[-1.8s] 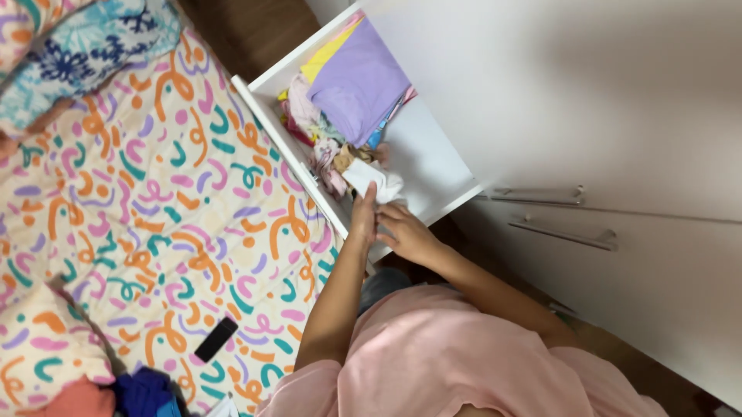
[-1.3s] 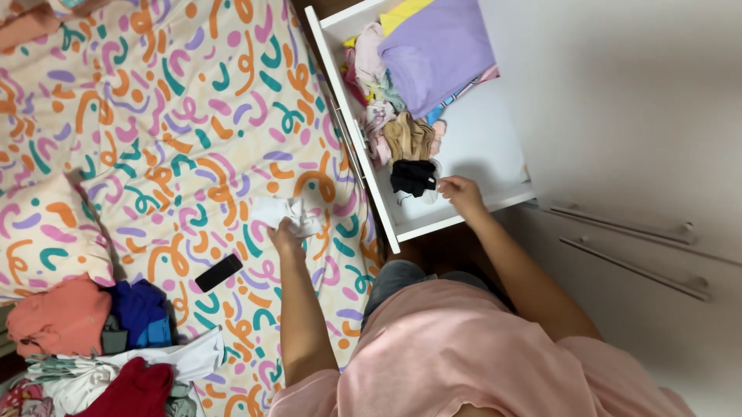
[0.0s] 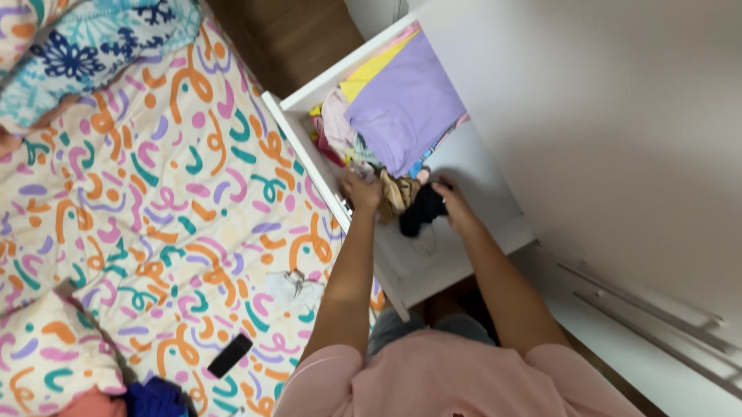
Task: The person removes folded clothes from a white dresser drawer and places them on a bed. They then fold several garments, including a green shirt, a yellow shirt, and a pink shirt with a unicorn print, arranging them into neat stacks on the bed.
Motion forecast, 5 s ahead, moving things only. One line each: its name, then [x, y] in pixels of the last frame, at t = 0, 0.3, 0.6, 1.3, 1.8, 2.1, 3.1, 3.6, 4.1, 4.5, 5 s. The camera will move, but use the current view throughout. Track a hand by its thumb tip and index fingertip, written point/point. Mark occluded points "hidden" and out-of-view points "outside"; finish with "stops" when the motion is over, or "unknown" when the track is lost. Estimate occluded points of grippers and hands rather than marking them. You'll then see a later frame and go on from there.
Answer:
bundle of tan, black and pink garments: [399, 197] [399, 203] [414, 223] [560, 385] outside outside outside outside hidden hidden hidden
bunched white sock: [422, 242] [422, 242] [422, 242] [422, 242] [422, 242] [422, 242] [422, 242] [422, 242] [422, 242] [417, 238] [450, 247]
left hand: [380, 176]/[348, 158] [391, 185]/[365, 175] [403, 203]/[396, 196] [553, 366]/[530, 332] outside outside outside [533, 355]/[534, 352] [398, 243]/[398, 226] [424, 244]/[417, 232] [453, 256]/[452, 241]
right hand: [436, 185]/[441, 177] [414, 186]/[421, 180] [421, 216]/[422, 205] [574, 407]/[583, 368] outside outside outside [567, 378]/[570, 375] [472, 262]/[470, 256] [469, 253]/[466, 250] [480, 258]/[473, 247]

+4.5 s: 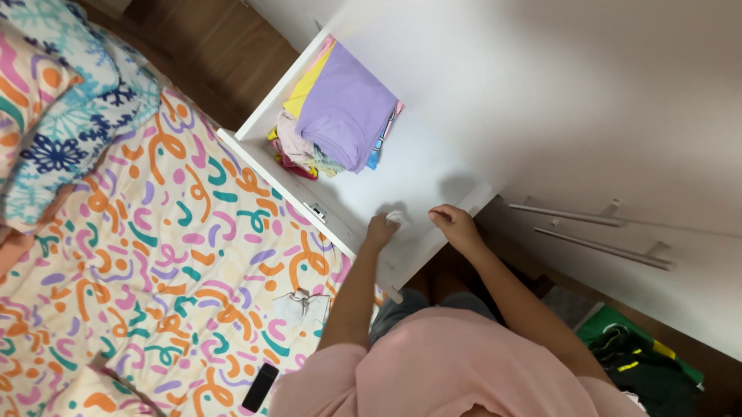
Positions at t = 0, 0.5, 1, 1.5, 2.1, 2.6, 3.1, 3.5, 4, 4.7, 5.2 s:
bunched white sock: [397, 221] [419, 218] [394, 202] [384, 209] [397, 222] [402, 231] [289, 263] [284, 272] stops
small beige cloth: hidden hidden hidden hidden [445, 215] [405, 215] [273, 264] [263, 269] stops
pile of small pastel garments: [297, 149] [297, 149] [297, 149] [297, 149] [297, 149] [297, 149] [297, 149] [297, 149] [304, 137] [331, 163] [333, 197]
left hand: [399, 222]/[391, 214] [413, 219]/[410, 207] [387, 208]/[383, 203] [376, 213]/[374, 209] [390, 214]/[395, 202] [405, 231]/[396, 212] [263, 275]/[265, 276] [265, 232]/[258, 227] [321, 143]/[273, 140] [331, 156]/[313, 152] [315, 207]/[318, 198]
right hand: [430, 215]/[430, 214] [438, 215]/[434, 208] [457, 163]/[469, 146] [449, 165]/[449, 159] [456, 214]/[445, 197] [436, 216]/[427, 205] [355, 220]/[352, 219] [356, 201]/[356, 199] [375, 180]/[376, 182] [380, 176]/[382, 178] [378, 183]/[373, 186]

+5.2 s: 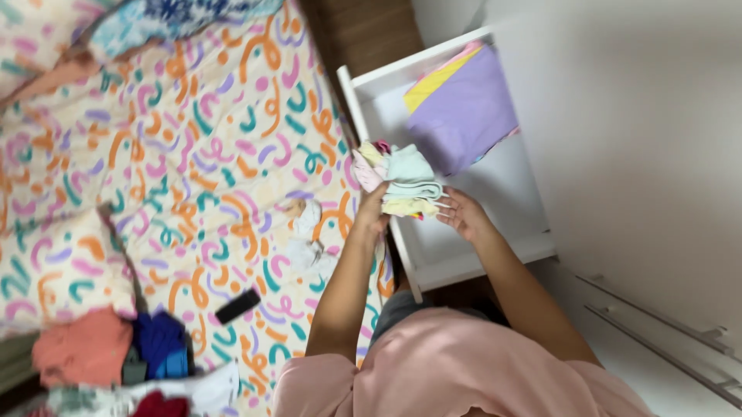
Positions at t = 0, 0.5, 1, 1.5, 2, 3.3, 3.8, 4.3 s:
pile of small pastel garments: [398, 181] [284, 200] stops
stack of folded shirts: [461, 111] [461, 111] [461, 111] [469, 108] [464, 110] [440, 186] [280, 153] [264, 132]
folded lavender shirt: [464, 114] [464, 114] [464, 114] [472, 109] [468, 111] [445, 199] [285, 157] [266, 131]
folded yellow shirt: [430, 85] [430, 85] [430, 85] [430, 85] [430, 85] [370, 215] [239, 204] [239, 159]
left hand: [389, 184]/[393, 177] [276, 213]/[285, 212] [428, 164]/[417, 152] [452, 133]/[431, 101] [451, 130]/[428, 103] [450, 208]/[417, 160] [274, 152]/[225, 134] [304, 136]/[275, 124]
right hand: [452, 192]/[442, 191] [431, 203]/[425, 204] [485, 181]/[480, 182] [518, 127]/[504, 125] [504, 122]/[490, 119] [469, 145]/[438, 145] [296, 109]/[279, 128] [327, 114]/[323, 130]

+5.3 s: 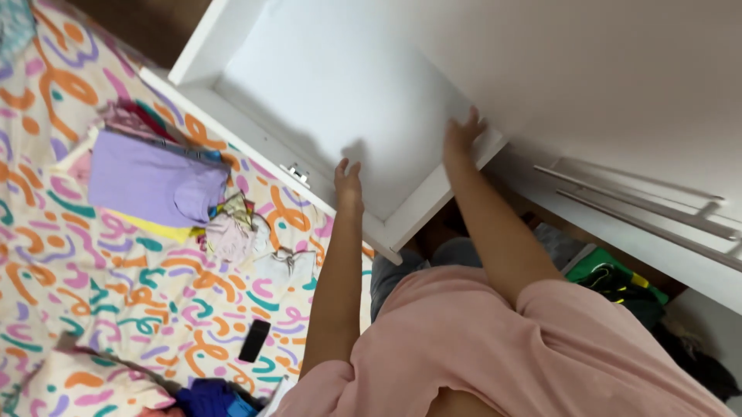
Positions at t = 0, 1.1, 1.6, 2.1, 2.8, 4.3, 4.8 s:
left hand: [358, 166]/[347, 160] [405, 181]/[404, 169] [422, 155]/[427, 143] [427, 167]/[427, 157] [385, 179]/[383, 154] [436, 184]/[409, 146] [339, 104]/[327, 107]
right hand: [454, 124]/[472, 114] [428, 121]/[444, 112] [419, 126]/[414, 122] [459, 116]/[479, 93] [463, 104]/[493, 104] [456, 104]/[475, 92] [419, 133]/[434, 117]

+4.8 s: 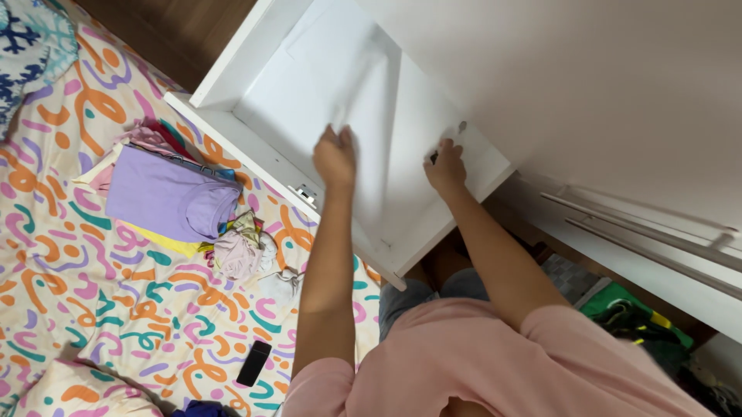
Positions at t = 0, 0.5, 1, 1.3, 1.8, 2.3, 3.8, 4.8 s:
white paper drawer liner: [345, 116] [332, 111] [329, 110] [332, 107] [345, 109] [359, 110] [366, 110] hidden
white dresser drawer: [344, 133] [344, 133] [344, 133] [344, 133] [344, 133] [344, 133] [367, 113] [384, 69]
left hand: [346, 128]/[336, 130] [346, 131]/[338, 138] [355, 130]/[349, 139] [363, 131]/[356, 129] [388, 145]/[377, 130] [406, 186]/[394, 142] [383, 209]/[352, 200] [456, 108]/[449, 105]
right hand: [426, 159]/[441, 143] [464, 127]/[467, 120] [464, 123]/[467, 114] [459, 123]/[464, 120] [471, 118]/[487, 111] [417, 175]/[426, 147] [392, 228]/[383, 200] [478, 162]/[472, 136]

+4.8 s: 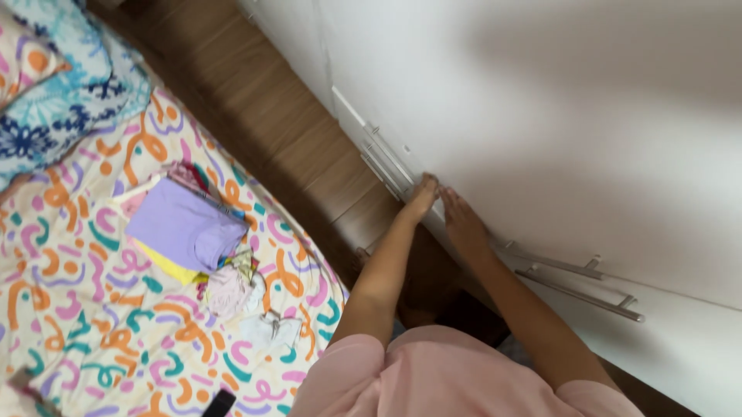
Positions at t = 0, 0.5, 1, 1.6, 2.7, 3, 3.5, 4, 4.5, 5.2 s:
folded lavender shirt: [185, 226] [185, 226] [185, 226] [191, 228] [161, 237] [93, 197] [119, 158] stops
folded yellow shirt: [169, 265] [169, 265] [169, 265] [169, 265] [169, 265] [169, 265] [169, 265] [179, 232] [160, 235] [158, 202]
left hand: [435, 177]/[430, 177] [315, 193]/[309, 189] [230, 230]/[232, 231] [193, 223]/[174, 231] [156, 205]/[163, 180] [12, 241]/[8, 206] [65, 266]/[84, 246] [212, 250]/[212, 255] [239, 239]/[247, 240] [168, 242]/[172, 245]
right hand: [449, 216]/[444, 195] [329, 193]/[321, 179] [228, 170]/[221, 165] [157, 198]/[152, 196] [113, 234]/[112, 240] [63, 159]/[67, 162] [134, 122]/[136, 116] [164, 192]/[159, 191] [163, 201]/[158, 194] [155, 168]/[158, 166]

